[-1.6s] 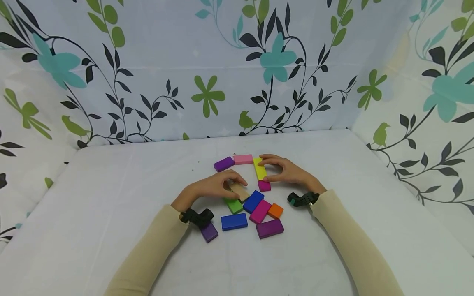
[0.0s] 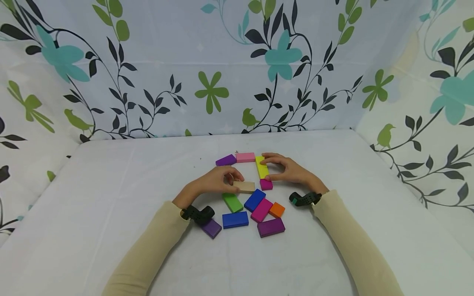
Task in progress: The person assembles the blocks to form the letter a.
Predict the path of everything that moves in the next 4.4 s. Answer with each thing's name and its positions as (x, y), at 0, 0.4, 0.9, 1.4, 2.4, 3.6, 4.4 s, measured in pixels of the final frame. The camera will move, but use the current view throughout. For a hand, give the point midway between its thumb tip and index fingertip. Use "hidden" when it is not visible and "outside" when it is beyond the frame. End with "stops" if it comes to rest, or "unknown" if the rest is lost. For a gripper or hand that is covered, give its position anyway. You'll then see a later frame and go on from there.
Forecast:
dark violet block: (211, 228) (211, 228) (211, 228) (211, 228) (202, 234) stops
left hand: (237, 185) (239, 185) (243, 185) (243, 185) (230, 192) (218, 198) (219, 197)

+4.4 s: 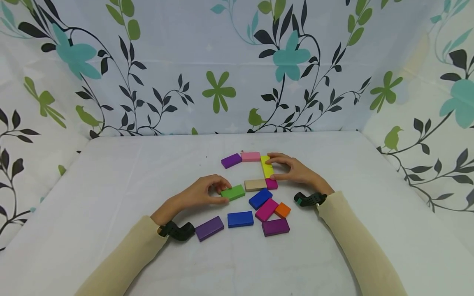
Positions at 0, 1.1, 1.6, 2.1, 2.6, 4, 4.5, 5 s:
dark violet block: (210, 228) (210, 228) (210, 228) (210, 228) (210, 228) (212, 222) (215, 217) (216, 216)
left hand: (225, 195) (226, 194) (218, 190) (212, 197) (209, 211) (209, 222) (212, 217) (211, 215)

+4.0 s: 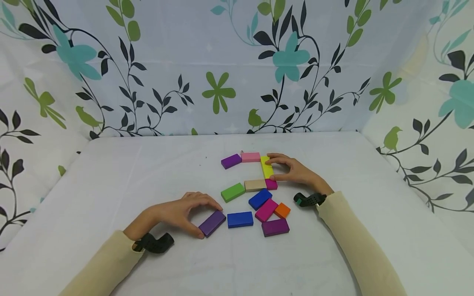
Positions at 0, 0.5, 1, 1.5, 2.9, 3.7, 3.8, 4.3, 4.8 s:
dark violet block: (212, 223) (215, 218) (216, 217) (219, 214) (220, 211) (225, 210) stops
left hand: (209, 223) (211, 217) (211, 215) (212, 214) (223, 210) (230, 224) (230, 226) stops

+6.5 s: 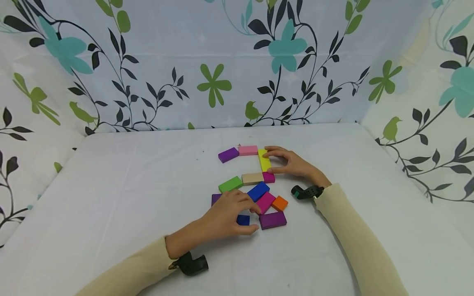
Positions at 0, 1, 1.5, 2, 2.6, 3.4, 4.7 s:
left hand: (255, 220) (259, 224) (253, 225) (252, 224) (252, 223) (252, 199) (255, 192)

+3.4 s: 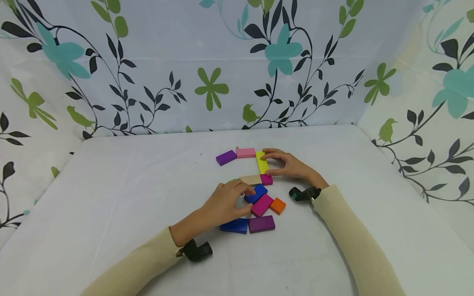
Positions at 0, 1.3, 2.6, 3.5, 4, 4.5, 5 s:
blue block: (256, 194) (257, 194) (268, 197) (273, 196) (275, 195) (278, 193) (277, 191)
long magenta block: (262, 206) (262, 206) (275, 208) (283, 210) (286, 210) stops
small orange block: (278, 206) (278, 206) (288, 208) (296, 210) (299, 212) stops
left hand: (249, 201) (252, 194) (263, 198) (266, 196) (268, 197) (270, 195) (265, 201)

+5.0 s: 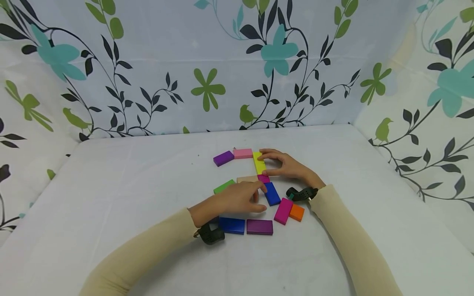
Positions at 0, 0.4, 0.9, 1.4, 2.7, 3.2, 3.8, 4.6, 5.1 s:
small orange block: (297, 212) (297, 212) (297, 212) (297, 212) (297, 212) (298, 213) (298, 213) (281, 211) (267, 210)
left hand: (262, 202) (256, 219) (252, 230) (252, 231) (290, 211) (293, 212) (292, 214) (276, 210) (262, 210)

